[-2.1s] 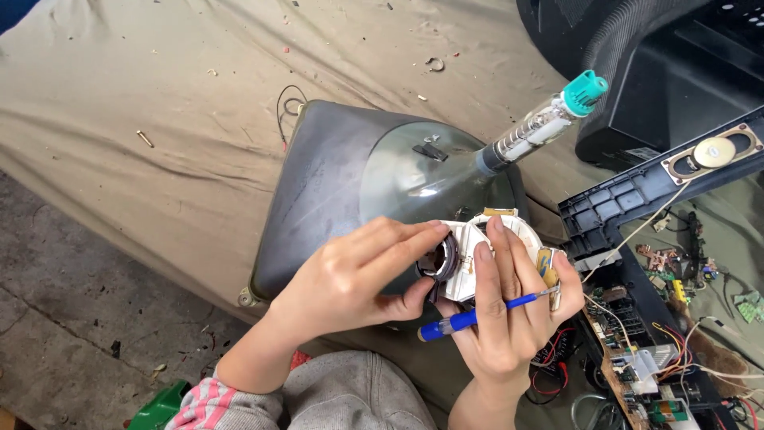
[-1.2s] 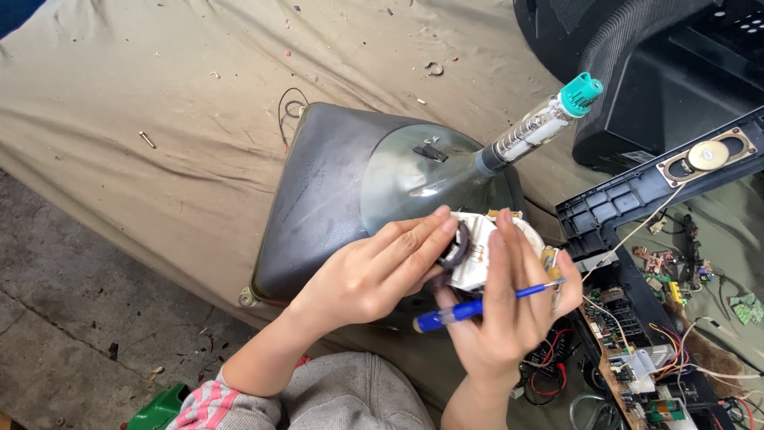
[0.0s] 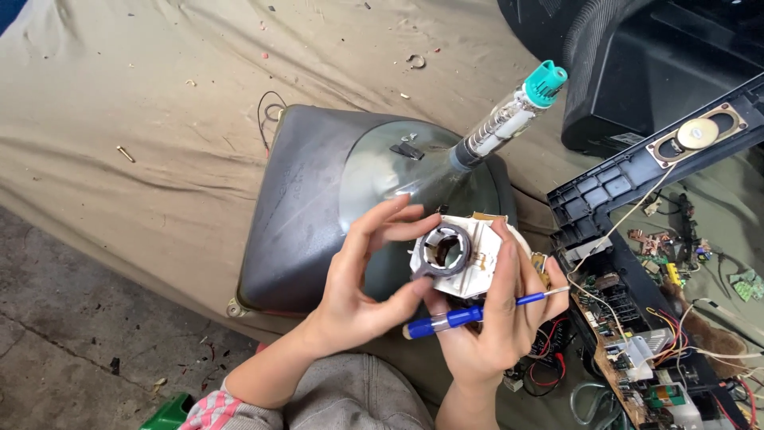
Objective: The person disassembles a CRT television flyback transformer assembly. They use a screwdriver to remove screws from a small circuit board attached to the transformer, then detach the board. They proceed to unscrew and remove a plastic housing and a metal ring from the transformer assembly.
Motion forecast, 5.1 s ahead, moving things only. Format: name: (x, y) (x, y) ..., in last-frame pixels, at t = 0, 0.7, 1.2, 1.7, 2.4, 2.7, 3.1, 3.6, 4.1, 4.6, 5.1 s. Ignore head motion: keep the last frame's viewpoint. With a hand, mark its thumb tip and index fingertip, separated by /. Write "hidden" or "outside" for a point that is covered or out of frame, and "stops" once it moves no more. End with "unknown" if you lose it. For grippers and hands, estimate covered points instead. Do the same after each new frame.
white deflection yoke with copper coils: (472, 257) (458, 267) (448, 269) (445, 282) (439, 283) (429, 287) (425, 272) (421, 252) (433, 248) stops
blue screwdriver: (473, 314) (448, 324) (441, 322) (450, 334) (460, 338) (444, 340) (469, 352) (472, 325) (530, 344) (495, 371) (462, 362)
left hand: (427, 284)/(404, 202) (391, 213)/(396, 190) (398, 305)/(417, 239) (408, 317)/(402, 231) (406, 350)/(407, 251) (397, 343)/(389, 248) (401, 332)/(378, 236) (419, 313)/(400, 217) (432, 309)/(406, 224) (435, 308)/(403, 227) (430, 309)/(398, 230)
right hand: (427, 291)/(506, 244) (410, 297)/(451, 268) (403, 296)/(438, 267) (413, 311)/(480, 304) (417, 332)/(482, 327) (433, 344)/(526, 354) (438, 318)/(460, 326) (451, 285)/(459, 257) (546, 316)/(542, 312) (493, 371)/(504, 372) (455, 365)/(477, 361)

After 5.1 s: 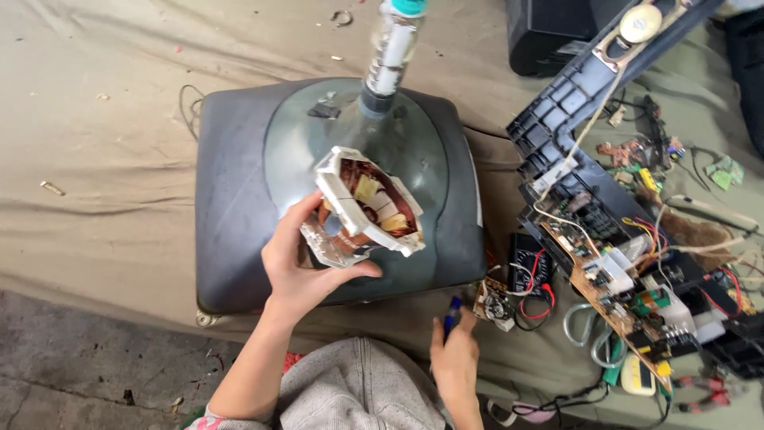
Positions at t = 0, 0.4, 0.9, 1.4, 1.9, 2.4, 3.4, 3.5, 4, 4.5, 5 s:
white deflection yoke with copper coils: (364, 209) (361, 209) (353, 209) (337, 209) (317, 227) (311, 228) (328, 234) (329, 235) (330, 229) (333, 241) (334, 242)
grey-handled scissors: (594, 332) (594, 332) (591, 325) (526, 323) (429, 319) (392, 311) (382, 319) (386, 319) (385, 333) (443, 337) (418, 329)
left hand: (374, 273)/(317, 198) (370, 273)/(314, 193) (367, 274)/(310, 194) (358, 271)/(287, 182) (332, 286)/(277, 200) (317, 289)/(281, 206) (313, 280)/(312, 225) (317, 281)/(312, 224) (334, 290)/(300, 208) (322, 281)/(289, 225) (326, 277)/(289, 227)
right hand: (438, 320)/(460, 311) (534, 337)/(532, 328) (578, 327)/(603, 360) unknown

